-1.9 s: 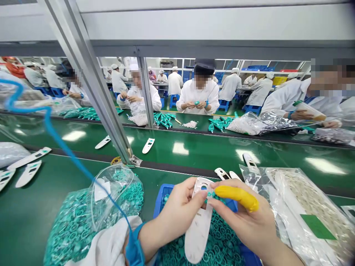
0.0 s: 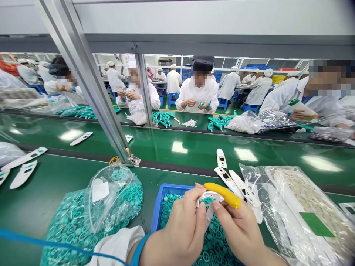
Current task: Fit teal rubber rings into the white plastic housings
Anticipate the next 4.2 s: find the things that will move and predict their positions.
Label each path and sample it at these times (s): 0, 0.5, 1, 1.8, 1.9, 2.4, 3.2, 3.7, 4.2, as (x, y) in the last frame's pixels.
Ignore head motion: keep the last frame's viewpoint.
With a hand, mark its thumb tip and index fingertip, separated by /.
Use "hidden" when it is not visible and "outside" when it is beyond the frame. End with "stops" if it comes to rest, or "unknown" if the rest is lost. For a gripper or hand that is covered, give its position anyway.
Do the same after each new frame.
white plastic housing: (209, 207) (211, 205) (171, 144) (105, 142) stops
white plastic housing: (221, 158) (221, 158) (221, 158) (204, 151) (207, 150) (157, 143) (174, 133) (181, 222) (182, 248)
teal rubber ring: hidden hidden hidden hidden hidden hidden hidden (194, 210) (189, 200)
left hand: (200, 209)/(204, 189) (202, 214)/(209, 193) (174, 142)/(172, 139) (195, 160)/(199, 161) (194, 155)/(197, 152) (157, 146)/(157, 143) (178, 131)/(179, 132) (183, 186)/(184, 182) (197, 206)/(200, 193)
right hand: (213, 202)/(205, 210) (213, 206)/(203, 213) (201, 204)/(197, 208) (198, 205)/(197, 210) (201, 205)/(197, 209) (202, 204)/(197, 207) (203, 203)/(198, 207) (199, 208)/(198, 210) (196, 198)/(187, 197)

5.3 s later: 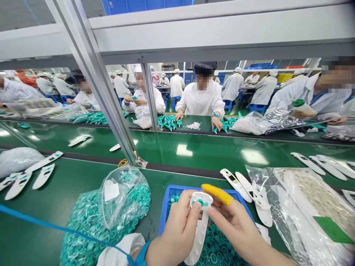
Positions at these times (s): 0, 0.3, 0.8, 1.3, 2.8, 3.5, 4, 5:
white plastic housing: (198, 227) (203, 211) (215, 194) (173, 150) (143, 147) stops
white plastic housing: (236, 185) (236, 185) (236, 185) (236, 185) (219, 228) (211, 226) (207, 227) (213, 200)
teal rubber ring: (201, 202) (200, 204) (212, 194) hidden hidden hidden hidden hidden
teal rubber ring: hidden hidden hidden hidden (208, 193) (205, 197) (209, 200) hidden
left hand: (199, 203)/(206, 199) (202, 210)/(208, 200) (208, 191)/(209, 182) (178, 147)/(175, 144) (215, 170)/(212, 183) (216, 207)/(211, 193) (220, 204)/(223, 196) (211, 197)/(218, 196)
right hand: (209, 205)/(201, 196) (206, 207)/(205, 219) (214, 193)/(206, 195) (213, 215)/(213, 220) (216, 195)/(209, 193) (214, 199)/(207, 194) (220, 205)/(213, 202) (218, 194)/(214, 197)

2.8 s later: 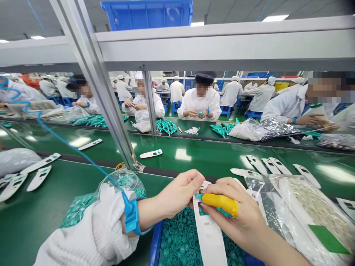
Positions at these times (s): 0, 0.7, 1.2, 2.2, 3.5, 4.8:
white plastic housing: (210, 233) (197, 228) (196, 229) (206, 205) (89, 146) (89, 146)
white plastic housing: (246, 174) (246, 174) (246, 174) (246, 174) (201, 157) (215, 234)
teal rubber ring: (200, 197) (198, 202) (202, 205) hidden hidden hidden
left hand: (207, 175)/(206, 188) (208, 212)/(205, 198) (212, 208)/(215, 201) (204, 202)/(211, 201) (201, 162)/(205, 161) (237, 215)/(236, 210)
right hand: (208, 200)/(201, 198) (207, 204)/(200, 199) (212, 210)/(205, 206) (211, 199)/(207, 202) (213, 208)/(208, 210) (233, 208)/(232, 201)

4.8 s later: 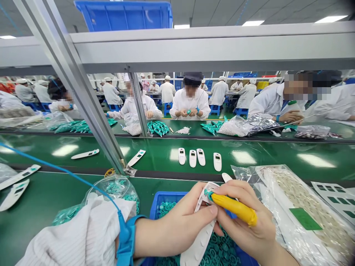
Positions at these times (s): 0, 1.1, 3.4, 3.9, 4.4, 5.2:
white plastic housing: (201, 228) (205, 209) outside hidden hidden (130, 203)
white plastic housing: (182, 156) (182, 156) hidden (169, 159) stops
white plastic housing: (192, 158) (192, 158) hidden hidden (204, 185) (204, 185)
white plastic housing: (201, 157) (201, 157) hidden hidden (210, 179) (210, 179)
white plastic housing: (217, 161) (217, 161) hidden hidden (218, 181) (218, 181)
teal rubber ring: (209, 194) (207, 190) outside hidden hidden (160, 180)
left hand: (221, 206)/(221, 202) (209, 191)/(211, 191) outside unknown
right hand: (219, 200)/(216, 194) (209, 193)/(200, 188) unknown

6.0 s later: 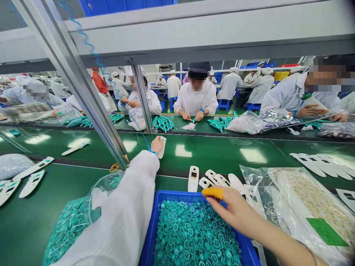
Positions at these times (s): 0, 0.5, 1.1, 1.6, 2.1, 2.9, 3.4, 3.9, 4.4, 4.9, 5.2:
white plastic housing: (161, 146) (114, 150) stops
white plastic housing: (193, 179) (193, 179) (187, 184) (192, 202) hidden hidden (167, 149) (157, 151) stops
white plastic housing: (207, 184) (207, 184) (207, 184) (207, 184) (207, 184) (207, 184) (207, 184) (212, 188) (205, 191) (195, 182) (196, 165)
teal rubber ring: hidden hidden hidden (210, 182) (195, 192) (196, 192) hidden hidden hidden hidden hidden
teal rubber ring: hidden hidden hidden hidden hidden hidden hidden hidden (237, 204) (220, 191) (215, 190)
left hand: (167, 140)/(164, 139) (185, 157)/(182, 154) (199, 187)/(196, 168) (192, 191)/(202, 170) (196, 195)/(201, 195) (190, 195)/(196, 188) (171, 144)/(169, 143) (198, 179)/(203, 173) (206, 163)/(212, 158) (187, 190)/(190, 179) (188, 163)/(192, 160)
right hand: (209, 196)/(201, 197) (196, 214)/(192, 217) (201, 219)/(198, 220) (213, 185)/(212, 184) (202, 192)/(207, 188) (198, 190)/(192, 182) (199, 212)/(197, 217) (206, 220)/(204, 223) (237, 207)/(230, 201) (223, 193)/(219, 189) (219, 191)/(213, 188)

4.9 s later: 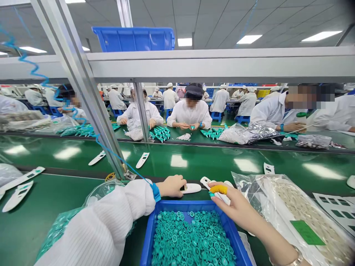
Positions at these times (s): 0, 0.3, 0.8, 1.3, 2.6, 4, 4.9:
white plastic housing: (190, 188) (190, 171) (182, 180) (186, 221) (191, 193) (147, 158) (147, 158)
white plastic housing: (269, 169) (269, 169) (269, 169) (269, 169) (269, 169) hidden (201, 227)
teal rubber ring: (212, 194) (208, 193) (189, 211) (192, 189) (194, 191) hidden hidden
left hand: (182, 197)/(185, 186) (183, 170)/(187, 167) (189, 166)/(189, 167) (201, 205)/(204, 189) (189, 191)/(193, 185) unknown
right hand: (214, 196)/(211, 193) (210, 194)/(206, 192) (191, 209)/(186, 206) (200, 194)/(194, 187) (198, 193)/(192, 184) unknown

